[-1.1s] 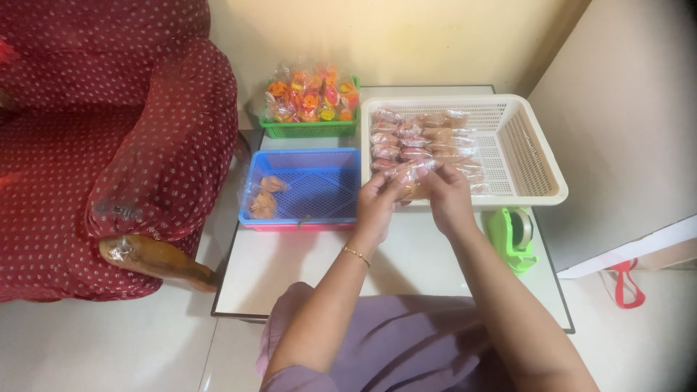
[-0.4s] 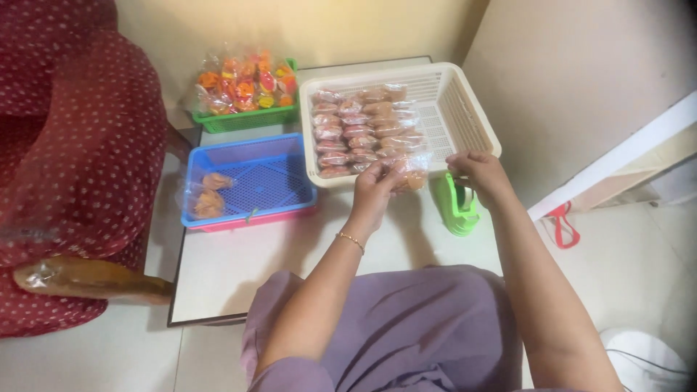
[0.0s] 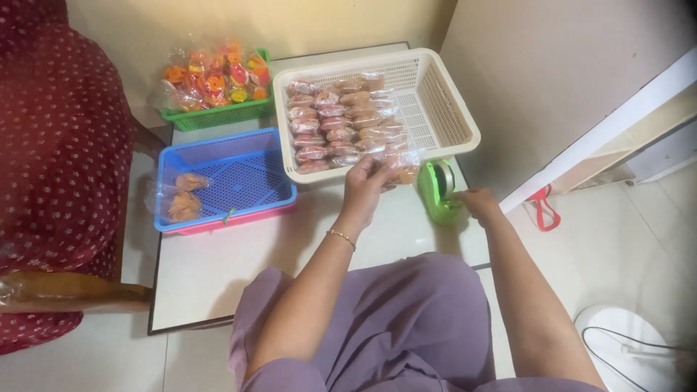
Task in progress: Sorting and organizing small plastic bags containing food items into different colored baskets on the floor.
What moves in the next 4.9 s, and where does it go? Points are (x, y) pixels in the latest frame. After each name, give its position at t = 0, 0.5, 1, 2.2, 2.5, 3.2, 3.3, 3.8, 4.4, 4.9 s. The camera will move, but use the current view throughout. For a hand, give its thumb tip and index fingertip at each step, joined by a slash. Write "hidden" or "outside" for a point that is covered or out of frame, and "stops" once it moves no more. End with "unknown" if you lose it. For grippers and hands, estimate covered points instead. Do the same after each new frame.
clear plastic bag of brown snacks: (399, 169) (400, 169) (399, 167) (396, 165) (399, 164) (373, 162) (367, 157) (352, 150) (347, 150) (337, 149)
left hand: (395, 163)/(389, 168) (398, 164)/(390, 169) (394, 163)/(389, 168) (390, 163)/(386, 163) (393, 162)/(389, 163) (369, 158)/(365, 154) (361, 156)/(357, 153) (343, 153)/(336, 145) (337, 160)/(327, 144) (327, 156)/(318, 141)
right hand: (454, 196)/(465, 197) (455, 196)/(463, 197) (458, 207)/(465, 207) (457, 211)/(462, 210) (460, 210)/(462, 214) (416, 175)/(417, 168) (398, 171)/(400, 159) (356, 159)/(365, 123) (344, 151)/(357, 129) (338, 153)/(351, 135)

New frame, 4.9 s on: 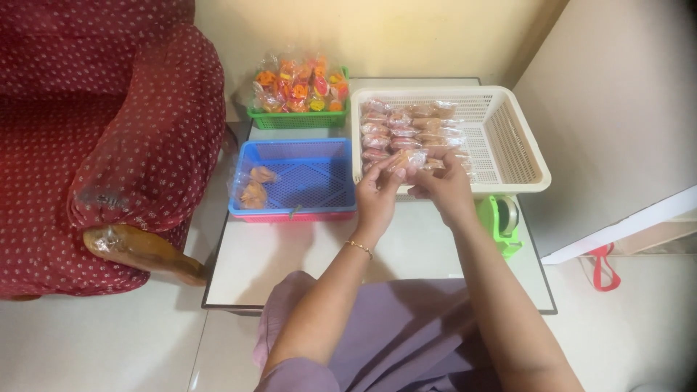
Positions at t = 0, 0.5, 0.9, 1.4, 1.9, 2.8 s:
clear plastic bag of brown snacks: (412, 166) (394, 158) (420, 155) (402, 163) (398, 171) (410, 169)
left hand: (403, 170)/(396, 155) (386, 157)/(383, 147) (404, 169)/(402, 153) (406, 173)/(394, 163) (397, 165)/(391, 163) (402, 171)/(400, 169)
right hand: (412, 169)/(425, 155) (398, 178)/(411, 159) (411, 171)/(423, 155) (406, 181)/(408, 169) (403, 183)/(406, 175) (404, 177)/(415, 165)

